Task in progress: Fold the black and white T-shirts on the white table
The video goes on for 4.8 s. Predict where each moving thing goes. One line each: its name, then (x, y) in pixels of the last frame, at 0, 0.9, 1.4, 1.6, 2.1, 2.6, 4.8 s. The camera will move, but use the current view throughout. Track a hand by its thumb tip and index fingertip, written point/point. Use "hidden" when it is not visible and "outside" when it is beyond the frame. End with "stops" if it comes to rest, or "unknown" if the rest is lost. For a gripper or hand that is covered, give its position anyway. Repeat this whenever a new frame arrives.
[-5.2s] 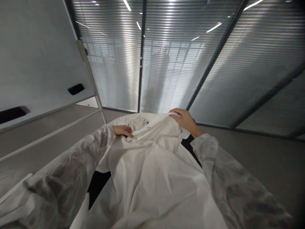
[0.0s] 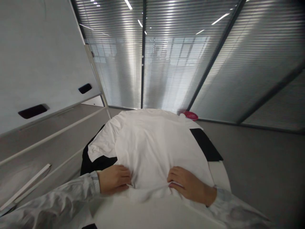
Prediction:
white T-shirt: (155, 148) (151, 150) (152, 150) (152, 149) (153, 151) (150, 151) (161, 154)
right hand: (170, 184)/(169, 186) (164, 141)/(161, 133) (164, 141)/(161, 133) (164, 140)/(162, 132) (162, 130)/(164, 124) (163, 116)/(162, 115) (170, 120)/(169, 118)

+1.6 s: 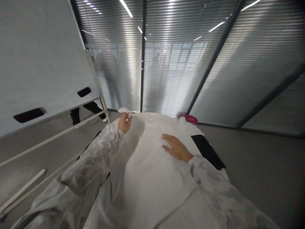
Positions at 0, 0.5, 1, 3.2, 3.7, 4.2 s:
white T-shirt: (152, 156) (152, 157) (149, 157) (161, 161) (160, 158) (161, 155)
left hand: (133, 117)/(132, 117) (141, 144)/(141, 140) (124, 153)/(121, 152) (150, 169)/(145, 169) (144, 122)/(141, 127) (144, 117)/(142, 120)
right hand: (164, 146)/(161, 137) (161, 135)/(163, 129) (162, 121)/(162, 119) (169, 125)/(169, 123) (177, 121)/(179, 121) (181, 125)/(185, 122)

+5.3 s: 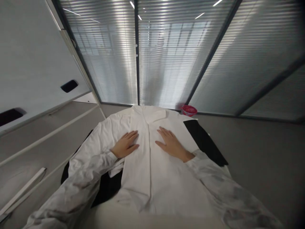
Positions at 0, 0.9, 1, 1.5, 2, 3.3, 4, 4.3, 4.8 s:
white T-shirt: (155, 151) (160, 156) (159, 157) (160, 156) (160, 155) (160, 157) (159, 158) (160, 155) (161, 156)
left hand: (138, 145)/(140, 135) (133, 170)/(136, 162) (133, 170)/(136, 162) (129, 173)/(130, 172) (130, 194)/(126, 195) (114, 215)/(119, 210) (131, 206)/(135, 196) (138, 209)/(143, 178) (152, 140)/(151, 129)
right hand: (157, 142)/(157, 131) (127, 206)/(125, 207) (127, 219)/(122, 218) (133, 201)/(129, 200) (137, 191)/(134, 188) (147, 205)/(144, 210) (148, 210)/(143, 194) (159, 202)/(149, 176) (189, 114)/(190, 114)

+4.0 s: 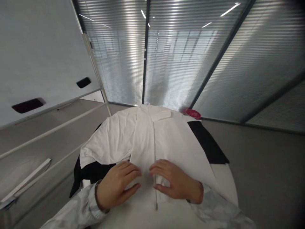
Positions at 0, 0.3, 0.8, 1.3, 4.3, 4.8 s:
white T-shirt: (164, 148) (165, 147) (164, 152) (162, 149) (162, 153) (158, 152)
left hand: (139, 184)/(142, 177) (143, 191)/(149, 166) (157, 134)/(157, 125) (154, 136)/(153, 126) (164, 131)/(165, 125) (151, 119)/(149, 117)
right hand: (154, 190)/(149, 178) (163, 186)/(154, 164) (193, 114)/(194, 114) (180, 107)/(184, 104) (180, 172)/(181, 162) (173, 129)/(174, 127)

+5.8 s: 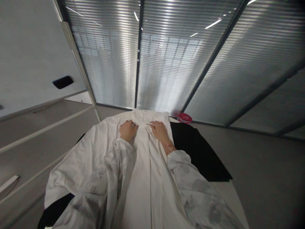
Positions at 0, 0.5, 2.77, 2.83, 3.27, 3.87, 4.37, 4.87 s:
white T-shirt: (148, 160) (147, 160) (145, 160) (145, 159) (145, 159) (146, 160) (145, 156) (144, 154)
left hand: (136, 125)/(133, 125) (134, 124)/(133, 125) (132, 130)/(129, 131) (132, 130)/(129, 132) (145, 129)/(141, 131) (148, 136)/(149, 137) (137, 114)/(134, 111) (134, 108)/(133, 108)

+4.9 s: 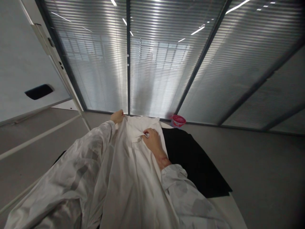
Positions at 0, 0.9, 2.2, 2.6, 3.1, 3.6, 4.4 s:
white T-shirt: (136, 169) (137, 169) (142, 171) (137, 170) (136, 169) (137, 171) (139, 193)
left hand: (124, 116)/(123, 115) (125, 121)/(121, 121) (157, 115)/(152, 116) (154, 119)/(150, 119) (150, 123)/(148, 120) (143, 116)/(141, 113) (141, 174)/(144, 162)
right hand: (144, 134)/(144, 134) (141, 133)/(138, 129) (140, 144)/(137, 138) (140, 144)/(137, 136) (140, 145)/(137, 137) (140, 144)/(143, 134) (153, 225)/(149, 197)

